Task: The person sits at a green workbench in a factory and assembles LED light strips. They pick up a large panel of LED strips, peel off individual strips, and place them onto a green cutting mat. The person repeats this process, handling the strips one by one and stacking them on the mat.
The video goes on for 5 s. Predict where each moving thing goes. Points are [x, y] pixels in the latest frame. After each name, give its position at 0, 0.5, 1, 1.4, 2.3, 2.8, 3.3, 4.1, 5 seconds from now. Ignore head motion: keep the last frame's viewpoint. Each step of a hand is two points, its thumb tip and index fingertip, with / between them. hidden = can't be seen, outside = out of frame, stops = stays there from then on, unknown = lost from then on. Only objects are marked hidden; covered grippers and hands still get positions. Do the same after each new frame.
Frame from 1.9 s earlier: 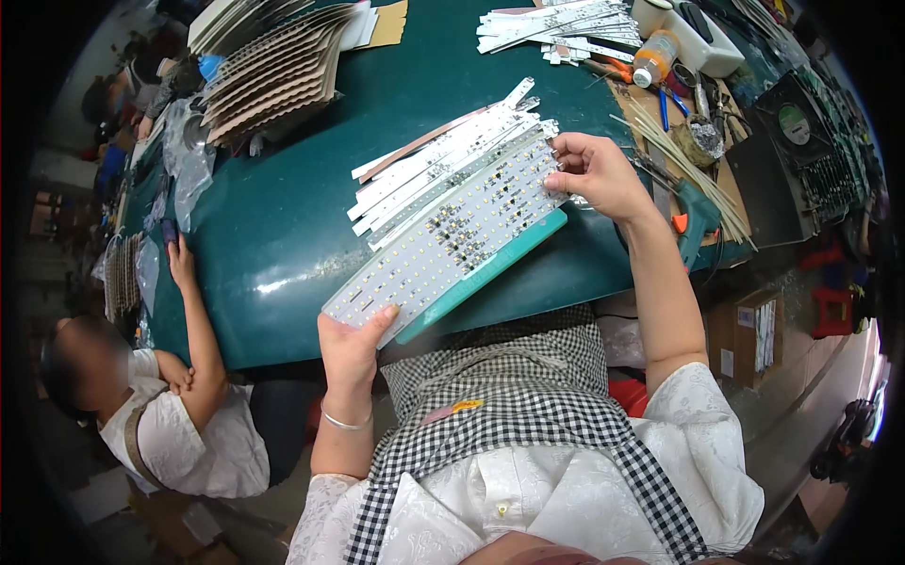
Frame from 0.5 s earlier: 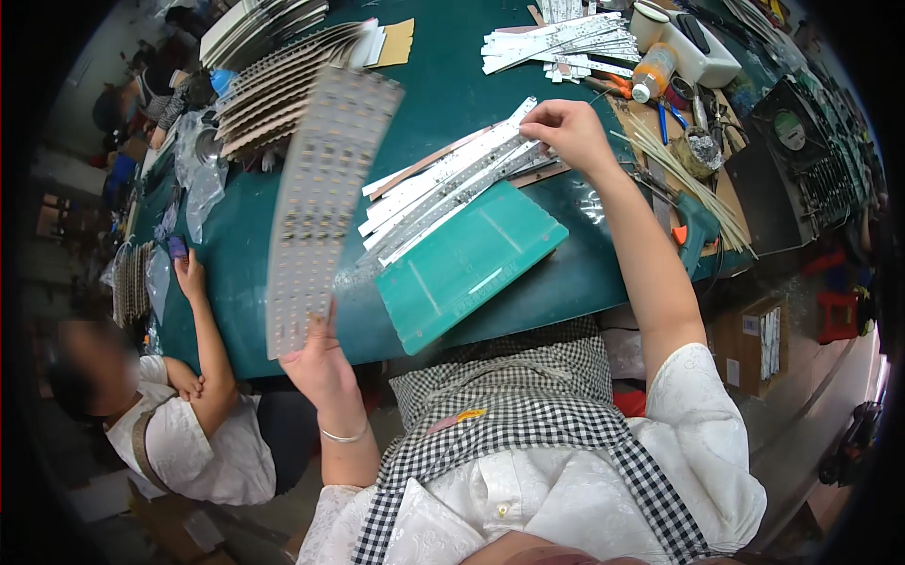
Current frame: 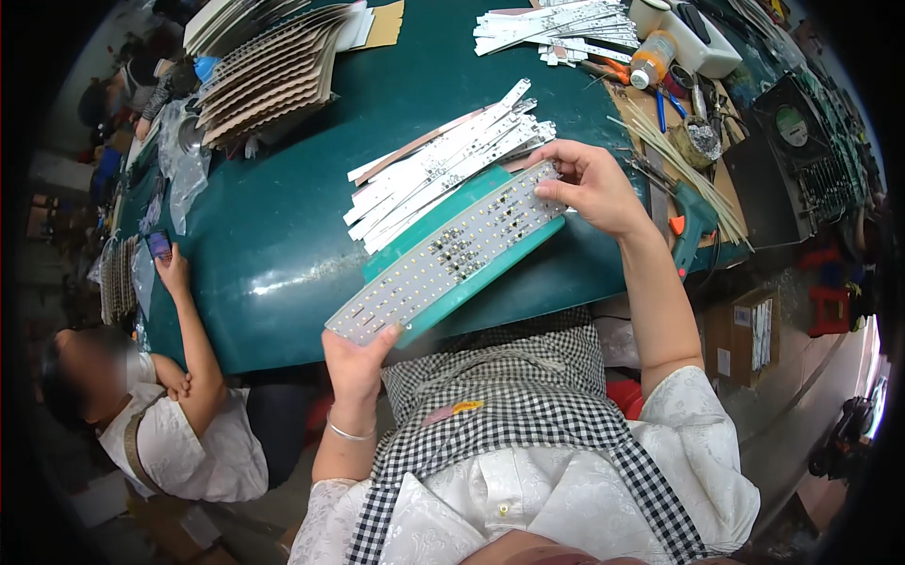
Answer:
white LED strip panel: [452, 250] [449, 245] [461, 263] [476, 269] [457, 255] [458, 258] [483, 251] [474, 266] [457, 261]
left hand: [394, 322]/[375, 294] [387, 312]/[365, 294] [398, 323]/[382, 315] [397, 320]/[393, 323] [389, 312]/[358, 284] [393, 320]/[372, 302] [405, 319]/[400, 310] [340, 318]/[331, 309] [389, 315]/[382, 296]
right hand: [539, 196]/[524, 167] [549, 197]/[519, 153] [558, 200]/[551, 170] [559, 195]/[555, 178] [550, 178]/[531, 145] [553, 204]/[533, 168] [564, 197]/[563, 183] [566, 197]/[564, 184] [553, 203]/[543, 184]

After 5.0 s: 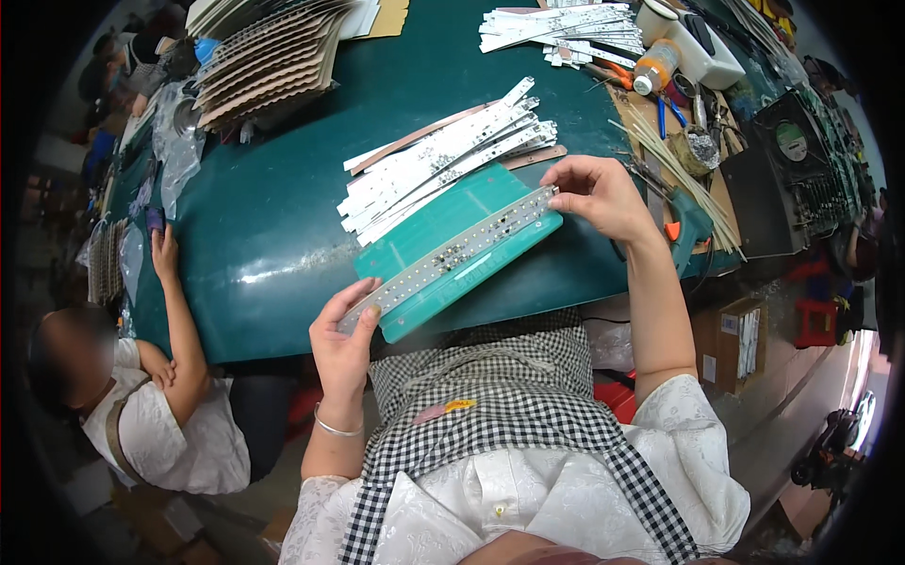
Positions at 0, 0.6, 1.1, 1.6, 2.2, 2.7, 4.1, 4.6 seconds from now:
white LED strip panel: [452, 256] [468, 258] [476, 266] [362, 191] [456, 168] [379, 149] [458, 281] [470, 277]
left hand: [381, 308]/[374, 288] [392, 317]/[390, 305] [388, 320]/[401, 311] [312, 302]/[312, 283] [381, 297]/[387, 272] [499, 316]/[508, 298] [415, 334]/[397, 312] [418, 331]/[407, 327]
right hand: [551, 202]/[542, 182] [559, 201]/[556, 188] [563, 199]/[559, 193] [553, 163]/[548, 153] [483, 239]/[475, 211] [476, 286]/[474, 264] [513, 262]/[496, 237] [515, 254]/[507, 245]

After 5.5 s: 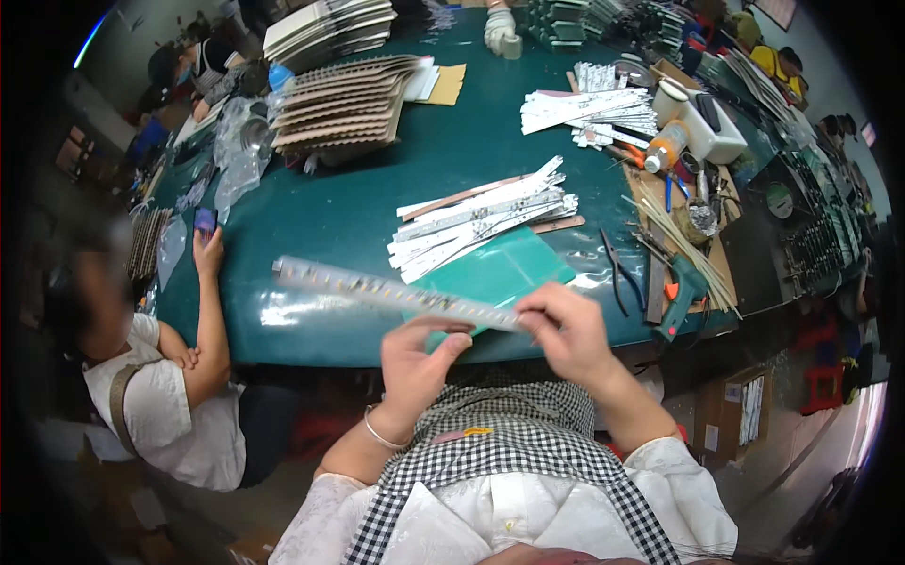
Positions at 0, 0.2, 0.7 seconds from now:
white LED strip panel: [407, 295] [422, 296] [576, 226]
left hand: [459, 334]/[454, 320] [484, 341]/[485, 335] [532, 321]/[533, 324]
right hand: [534, 309]/[533, 301] [518, 342]/[514, 342] [547, 339]/[550, 330]

